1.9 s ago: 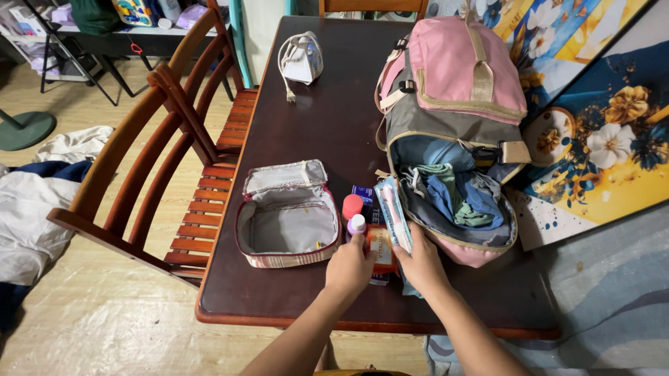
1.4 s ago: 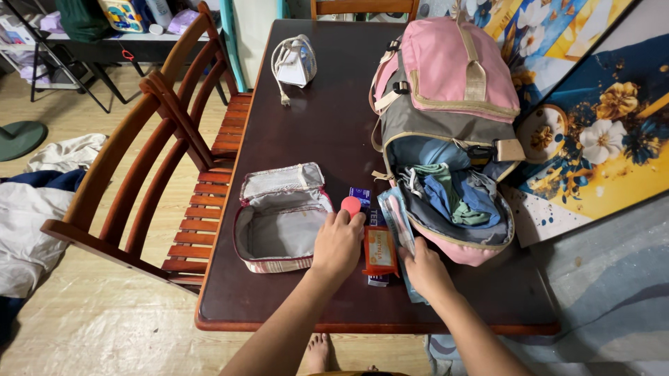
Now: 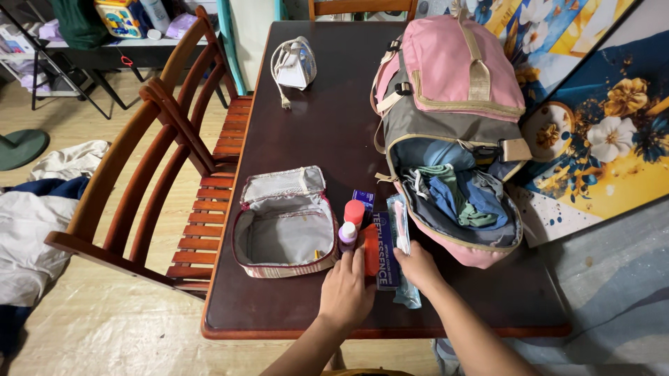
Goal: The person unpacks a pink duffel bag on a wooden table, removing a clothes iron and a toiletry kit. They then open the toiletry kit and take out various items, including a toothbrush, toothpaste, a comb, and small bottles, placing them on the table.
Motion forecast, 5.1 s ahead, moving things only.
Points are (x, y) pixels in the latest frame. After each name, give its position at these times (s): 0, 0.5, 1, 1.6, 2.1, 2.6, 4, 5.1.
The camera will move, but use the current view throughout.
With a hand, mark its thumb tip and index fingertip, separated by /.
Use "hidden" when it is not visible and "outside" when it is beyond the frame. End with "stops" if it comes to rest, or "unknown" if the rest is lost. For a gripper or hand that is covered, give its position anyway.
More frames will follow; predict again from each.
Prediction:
orange soap packet: (370, 251) (370, 252) (364, 250) (370, 258) (295, 160) (304, 157) (287, 138) (281, 134)
blue and white toothpaste box: (386, 251) (386, 251) (382, 245) (402, 278) (374, 183) (286, 135) (286, 135) (303, 126)
toothbrush in blue pack: (401, 238) (398, 242) (396, 238) (400, 248) (405, 145) (351, 150) (340, 145) (341, 140)
green comb: hidden hidden hidden hidden (383, 142) (336, 146) (324, 141) (321, 138)
left hand: (371, 286)/(362, 247) (366, 280)/(365, 269) (377, 263)/(351, 257) (384, 273)/(367, 241) (315, 164)/(295, 154) (317, 163)/(299, 163) (299, 146)/(281, 142) (315, 152)/(302, 133)
right hand: (395, 248)/(404, 249) (390, 251)/(404, 255) (380, 268)/(411, 234) (391, 291)/(410, 248) (400, 192)/(423, 147) (348, 152)/(357, 153) (336, 156)/(350, 149) (340, 158)/(348, 140)

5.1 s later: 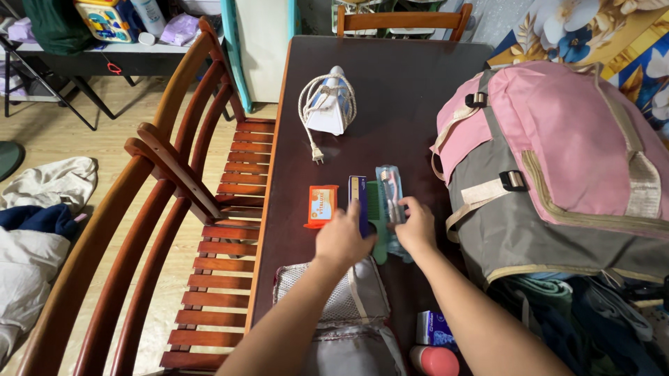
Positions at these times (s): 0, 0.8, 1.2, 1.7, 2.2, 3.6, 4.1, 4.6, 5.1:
orange soap packet: (322, 206) (322, 206) (322, 200) (345, 197) (360, 149) (358, 129) (356, 127) (353, 118) (353, 118)
blue and white toothpaste box: (358, 204) (359, 197) (362, 203) (370, 195) (383, 149) (380, 123) (375, 119) stops
toothbrush in blue pack: (391, 204) (388, 197) (390, 191) (403, 195) (410, 147) (402, 110) (402, 111) (403, 114) (401, 117)
green comb: (375, 217) (375, 217) (375, 217) (385, 197) (396, 151) (390, 118) stops
white and blue clothes iron: (327, 104) (327, 104) (327, 104) (327, 104) (327, 104) (320, 94) (315, 86) stops
left hand: (370, 236)/(350, 205) (368, 226)/(346, 201) (339, 231)/(332, 195) (375, 237)/(373, 209) (381, 185)/(386, 156) (333, 134)/(339, 110) (357, 140)/(355, 125) (364, 150)/(362, 114) (443, 298)/(443, 275)
right hand: (389, 227)/(401, 204) (381, 234)/(392, 199) (371, 229)/(377, 198) (393, 246)/(377, 219) (400, 193)/(387, 165) (390, 154)/(378, 134) (395, 154)/(389, 132) (399, 162)/(394, 150) (401, 159)/(401, 144)

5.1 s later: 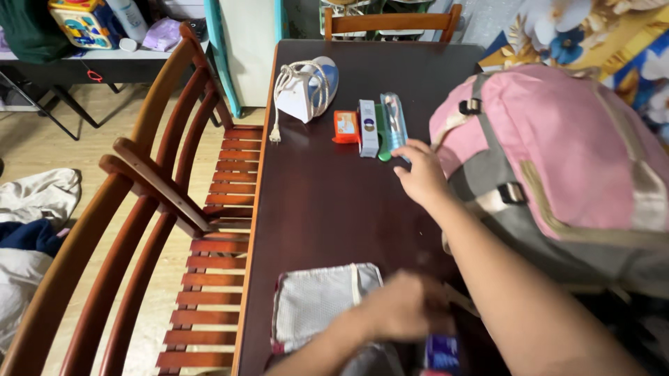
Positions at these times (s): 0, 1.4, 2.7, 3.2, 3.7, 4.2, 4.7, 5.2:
purple bottle with white cap: hidden hidden hidden hidden (329, 171) (334, 160) (334, 160) (304, 136)
bottle with coral-red cap: hidden (419, 283) (347, 174) (340, 158) (336, 142) (337, 137) (340, 126) (335, 127)
small dark blue box: (441, 353) hidden (373, 194) (363, 174) (351, 157) (354, 146) (355, 136) (356, 134)
left hand: (444, 325)/(443, 297) (423, 334)/(437, 289) (343, 205)/(363, 161) (344, 169)/(349, 144) (335, 149)/(332, 121) (332, 145)/(336, 114) (332, 133)/(340, 101) (324, 119)/(319, 74)
right hand: (396, 171)/(395, 155) (443, 291)/(429, 263) (372, 205)/(382, 178) (356, 185)/(374, 166) (351, 166)/(358, 145) (362, 150)/(360, 142) (363, 141)/(362, 132) (364, 148)/(368, 129)

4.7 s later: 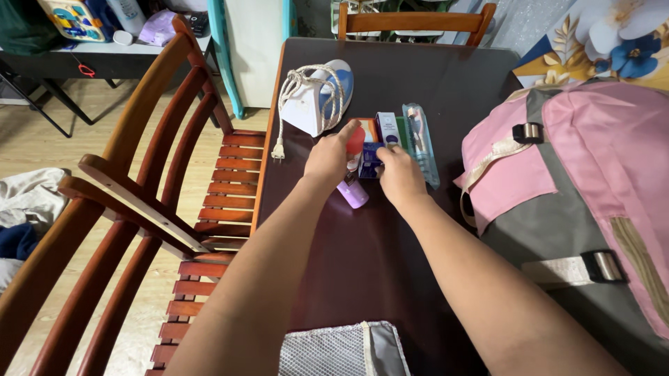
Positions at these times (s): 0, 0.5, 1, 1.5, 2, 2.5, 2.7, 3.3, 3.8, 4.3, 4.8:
maroon striped toiletry bag: (343, 353) (343, 353) (343, 353) (343, 353) (335, 353) outside (336, 375) outside (327, 370) (345, 367) outside
purple bottle with white cap: (352, 191) (314, 166) (315, 154) (328, 152) stops
left hand: (346, 156)/(356, 120) (337, 141)/(333, 90) (323, 161)/(307, 131) (321, 185)/(305, 157) (302, 304)/(268, 283) outside/(288, 354) outside/(258, 372) outside outside outside/(274, 367) outside
right hand: (380, 167)/(380, 157) (382, 176)/(388, 154) (384, 185)/(390, 164) (386, 204)/(395, 189) (374, 309)/(381, 287) (429, 349)/(421, 328) (435, 352)/(430, 332) outside outside/(407, 370) outside/(404, 352) outside/(318, 370)

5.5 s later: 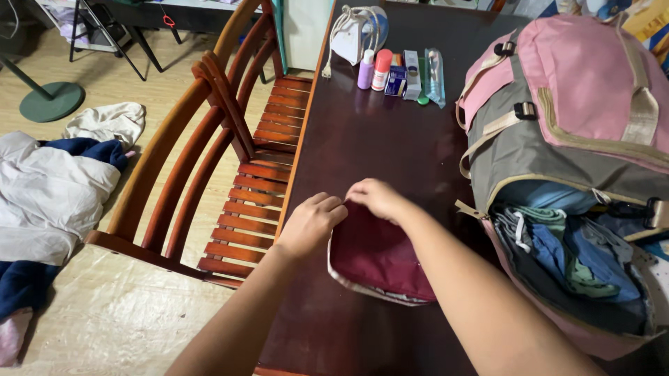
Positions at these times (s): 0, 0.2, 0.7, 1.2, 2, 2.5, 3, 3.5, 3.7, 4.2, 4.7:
maroon striped toiletry bag: (380, 254) (391, 238) (383, 238) (394, 228) (382, 192) (389, 186) (397, 140) (431, 33) (431, 41) (438, 10) (438, 10)
left hand: (336, 222)/(340, 219) (340, 224)/(349, 216) (330, 198)/(340, 182) (344, 236)/(352, 222) (351, 241)/(360, 227) (362, 206)/(345, 173) (363, 115)/(363, 108) (413, 54)/(413, 52) (428, 53)/(427, 53) (462, 53)/(464, 56) (436, 96)/(441, 95)
right hand: (353, 196)/(351, 198) (389, 176)/(386, 178) (349, 186)/(347, 183) (393, 167)/(392, 159) (379, 152)/(379, 153) (369, 169)/(367, 170) (432, 138)/(448, 116) (387, 211)/(396, 191) (387, 211)/(395, 191) (387, 212)/(392, 192) (398, 220)/(394, 192)

